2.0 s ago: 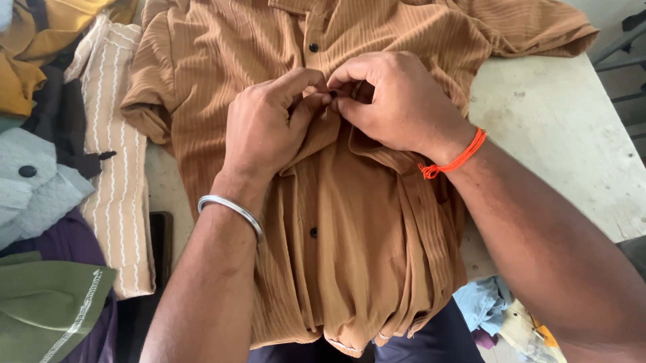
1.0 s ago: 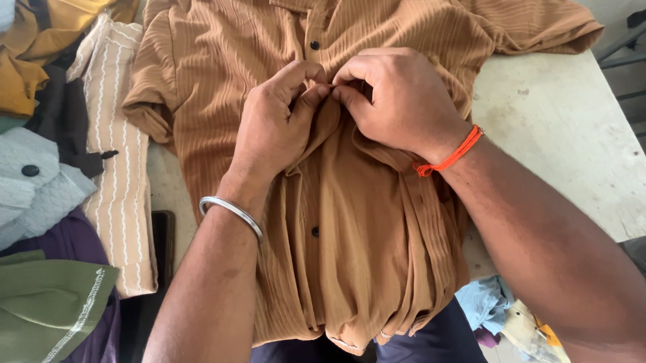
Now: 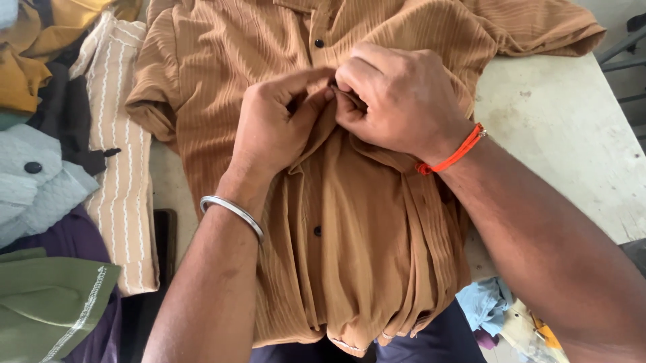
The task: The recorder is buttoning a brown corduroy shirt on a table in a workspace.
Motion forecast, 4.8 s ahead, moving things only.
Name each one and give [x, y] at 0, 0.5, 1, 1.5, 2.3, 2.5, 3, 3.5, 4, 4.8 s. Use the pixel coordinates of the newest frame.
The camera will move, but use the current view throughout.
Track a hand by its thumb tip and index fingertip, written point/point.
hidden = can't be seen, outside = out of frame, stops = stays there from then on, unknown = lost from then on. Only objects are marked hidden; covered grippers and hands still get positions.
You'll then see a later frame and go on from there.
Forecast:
brown corduroy shirt: [335, 123] [332, 116] [333, 111] [334, 115] [334, 137] [331, 139] [341, 136] [341, 135] [332, 165] [354, 160]
left hand: [325, 93]/[327, 64] [306, 71]/[312, 60] [309, 76]/[292, 64] [308, 203]/[274, 168] [333, 328]/[334, 319] [343, 345]/[338, 351] [351, 351]/[335, 327] [325, 319]/[320, 310] [302, 336]/[279, 298] [313, 346]/[264, 328]
right hand: [345, 87]/[357, 88] [355, 101]/[339, 80] [374, 76]/[371, 65] [359, 101]/[384, 22] [439, 222]/[460, 160] [514, 256]/[504, 231] [471, 332]/[455, 296] unknown

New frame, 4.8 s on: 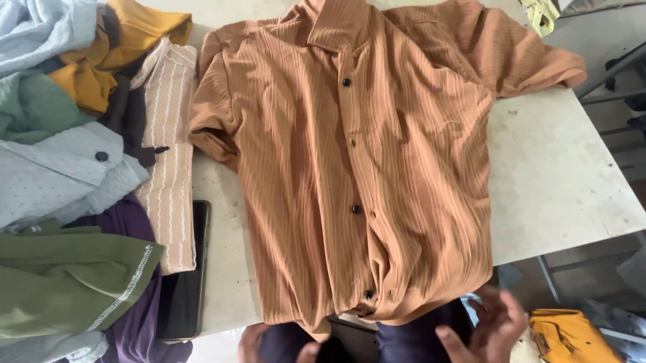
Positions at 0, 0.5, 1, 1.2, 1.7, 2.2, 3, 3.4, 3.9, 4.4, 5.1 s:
brown corduroy shirt: [361, 169] [360, 169] [375, 176] [375, 182] [358, 166] [355, 160] stops
right hand: [451, 319]/[512, 292] [550, 301]/[545, 286] [494, 294]/[513, 267] [383, 170]/[432, 179] [362, 154]/[384, 143] [364, 139]/[373, 138] [367, 130]/[363, 135] [364, 130]/[360, 136] [363, 130]/[358, 136] [360, 131]/[354, 134] [358, 141]/[357, 130]

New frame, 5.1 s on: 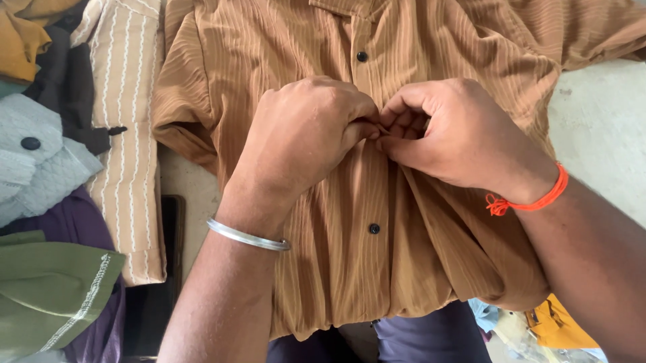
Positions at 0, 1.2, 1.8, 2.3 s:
brown corduroy shirt: [378, 166] [380, 159] [389, 150] [385, 159]
left hand: [363, 123]/[366, 117] [363, 136]/[355, 127] [378, 120]/[373, 114] [378, 125]/[382, 109]
right hand: [382, 146]/[382, 129] [388, 122]/[394, 120] [394, 110]/[406, 108] [400, 118]/[415, 119]

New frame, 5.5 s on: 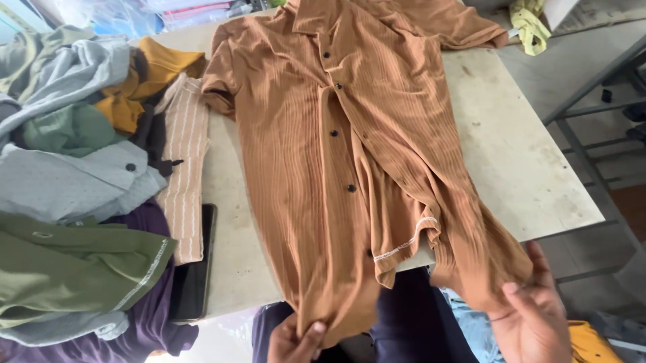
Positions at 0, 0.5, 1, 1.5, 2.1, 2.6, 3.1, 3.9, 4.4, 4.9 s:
brown corduroy shirt: [353, 131] [354, 145] [354, 147] [351, 155] [353, 156] [351, 153] [348, 158] [347, 179] [352, 170] [352, 150]
left hand: [317, 329]/[316, 323] [226, 347]/[220, 337] [324, 344]/[311, 333] [319, 316]/[321, 301] [436, 334]/[422, 305] [408, 343]/[393, 330] outside/[304, 347] [340, 328]/[335, 322] [293, 150]/[272, 115] [300, 121]/[274, 80]
right hand: [507, 288]/[528, 241] [539, 303]/[570, 268] [456, 272]/[473, 253] [466, 271]/[475, 268] [505, 305]/[515, 302] [476, 309]/[488, 312] [460, 267]/[467, 259] [418, 222]/[406, 181] [380, 136]/[382, 103] [370, 109]/[372, 79]

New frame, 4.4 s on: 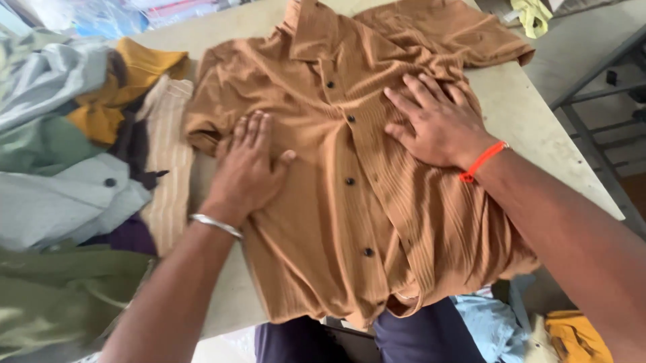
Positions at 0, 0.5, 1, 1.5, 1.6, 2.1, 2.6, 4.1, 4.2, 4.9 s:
brown corduroy shirt: [358, 166] [357, 144] [349, 145] [345, 146] [346, 148] [352, 143] stops
left hand: [291, 151]/[264, 110] [297, 115]/[264, 69] [332, 154]/[328, 138] [323, 146]/[324, 137] [322, 147]/[322, 134] [332, 142]/[324, 140] [331, 136]/[314, 129] [329, 128]/[325, 124] [330, 128]/[328, 124] [333, 127]/[334, 121]
right hand: [390, 129]/[390, 90] [376, 97]/[377, 62] [358, 131]/[381, 129] [351, 141]/[367, 133] [352, 134]/[367, 130] [366, 120]/[383, 124] [342, 123]/[350, 119] [347, 122]/[351, 121] [348, 118]/[349, 120] [350, 120]/[343, 124]

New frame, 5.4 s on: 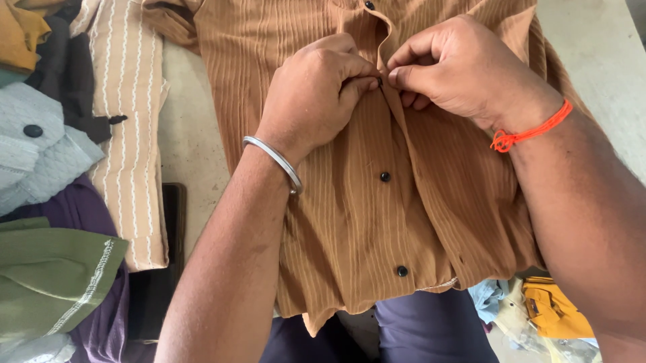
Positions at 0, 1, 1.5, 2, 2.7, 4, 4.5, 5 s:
brown corduroy shirt: [384, 106] [381, 114] [378, 108] [378, 110] [386, 111] [388, 102] [376, 98] [384, 91]
left hand: [373, 81]/[370, 74] [377, 82]/[367, 72] [370, 78]/[367, 67] [368, 84]/[363, 77] [370, 84]/[376, 78] [365, 69]/[343, 69] [324, 60]/[288, 6] [330, 28]/outside
right hand: [394, 73]/[386, 76] [388, 97]/[386, 86] [390, 81]/[394, 74] [389, 75]/[398, 77] [391, 72]/[393, 71] [431, 48]/[426, 49] [418, 63]/[422, 31] [425, 64]/[435, 18]

